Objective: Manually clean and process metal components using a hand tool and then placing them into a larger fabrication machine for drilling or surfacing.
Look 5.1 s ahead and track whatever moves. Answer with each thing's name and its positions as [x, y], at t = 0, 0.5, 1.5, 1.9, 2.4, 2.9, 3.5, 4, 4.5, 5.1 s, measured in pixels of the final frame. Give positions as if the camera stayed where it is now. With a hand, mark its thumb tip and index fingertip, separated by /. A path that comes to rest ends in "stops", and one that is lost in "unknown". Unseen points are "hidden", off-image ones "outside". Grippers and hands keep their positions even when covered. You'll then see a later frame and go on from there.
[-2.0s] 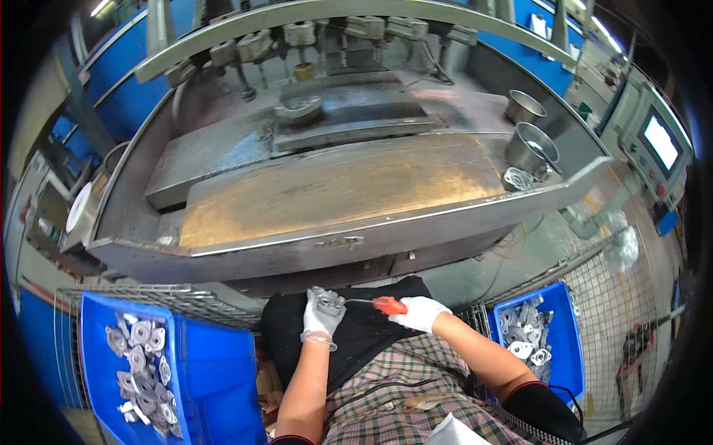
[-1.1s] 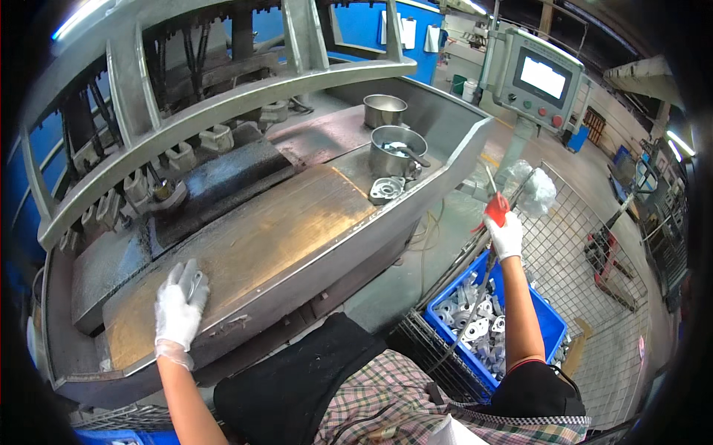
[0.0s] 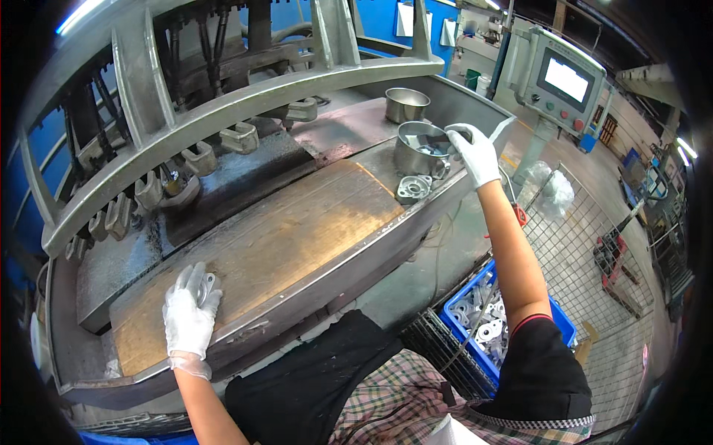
dark-handled brush: [439, 145] [438, 135] [459, 148] [464, 147] [335, 142] [278, 109] [259, 100] [226, 115] [213, 139] [196, 178]
right hand: [450, 136]/[447, 131] [456, 129]/[454, 124] [482, 142]/[478, 137] [503, 143]/[498, 138] [387, 128]/[377, 125] [296, 111]/[291, 109] [298, 91]/[293, 89] [268, 103]/[270, 99] [243, 128]/[252, 123] [207, 165]/[211, 160]

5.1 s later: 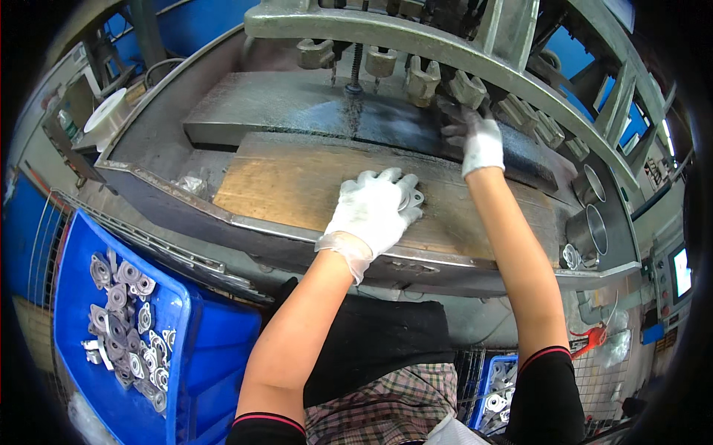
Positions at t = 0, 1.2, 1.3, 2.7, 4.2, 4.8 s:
red air blow gun: [594, 336] [594, 336] [594, 336] [594, 336] [506, 328] [404, 335]
diamond-shaped metal flange casting: [408, 199] [393, 196] [399, 197] [415, 196] [357, 306] [352, 300]
dark-handled brush: [450, 108] [502, 139] [513, 143] [598, 247] hidden hidden
left hand: [416, 211]/[408, 180] [412, 211]/[401, 177] [411, 211]/[400, 176] [416, 213]/[425, 181] [337, 291]/[364, 296] [370, 313]/[367, 305]
right hand: [466, 107]/[464, 105] [504, 147]/[501, 139] [523, 159]/[520, 147] [616, 317]/[620, 308] [510, 339]/[504, 328] [410, 345]/[419, 335]

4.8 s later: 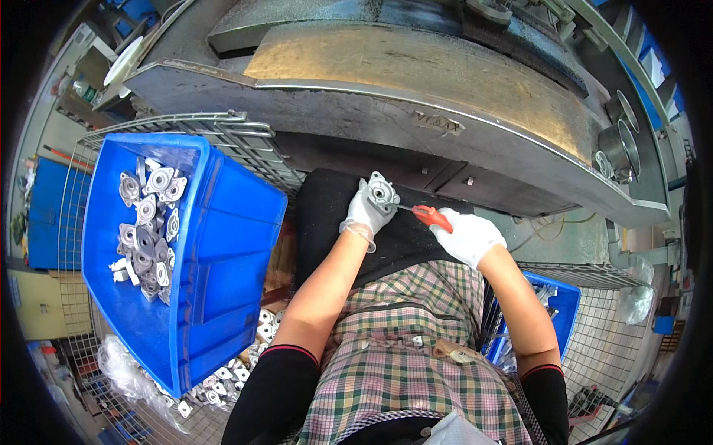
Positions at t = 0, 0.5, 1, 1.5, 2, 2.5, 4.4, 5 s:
red air blow gun: [430, 217] [424, 215] [415, 215] [425, 216] [429, 214] [421, 203] [419, 188] [409, 189]
left hand: [398, 205]/[396, 199] [390, 207]/[384, 197] [371, 192]/[385, 186] [396, 203]/[394, 195] [391, 208]/[387, 198] [397, 211]/[395, 196] [390, 211]/[385, 196] [391, 212]/[390, 193]
right hand: [436, 229]/[446, 221] [431, 227]/[441, 221] [425, 227]/[435, 220] [432, 228]/[443, 222] [435, 226]/[447, 221] [425, 214]/[437, 212] [424, 199]/[435, 197] [415, 199]/[427, 197]

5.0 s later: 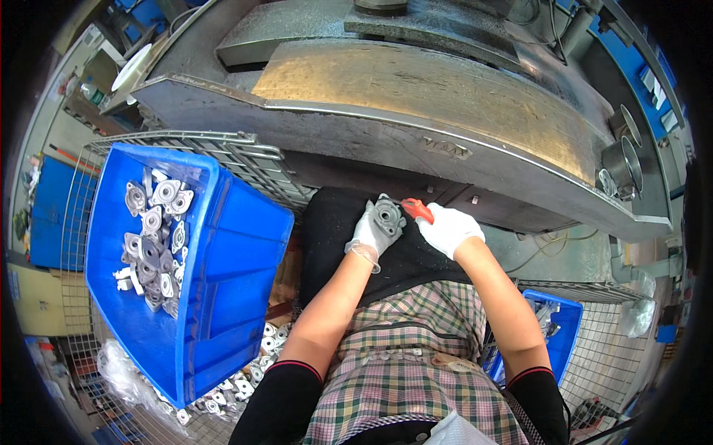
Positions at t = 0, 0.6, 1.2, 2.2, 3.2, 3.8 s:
red air blow gun: [417, 209] [427, 226] [432, 240] [625, 258] [615, 276] hidden
diamond-shaped metal flange casting: [387, 215] [383, 213] [381, 215] [413, 220] [536, 328] hidden
left hand: [398, 230]/[397, 211] [374, 205]/[387, 195] [369, 208]/[387, 201] [393, 199]/[427, 210] [457, 262]/[459, 250] [278, 196]/[257, 166]
right hand: [422, 220]/[434, 218] [432, 237]/[444, 234] [439, 250]/[450, 248] [613, 258]/[619, 251] [534, 328]/[543, 321] [460, 217]/[455, 212]

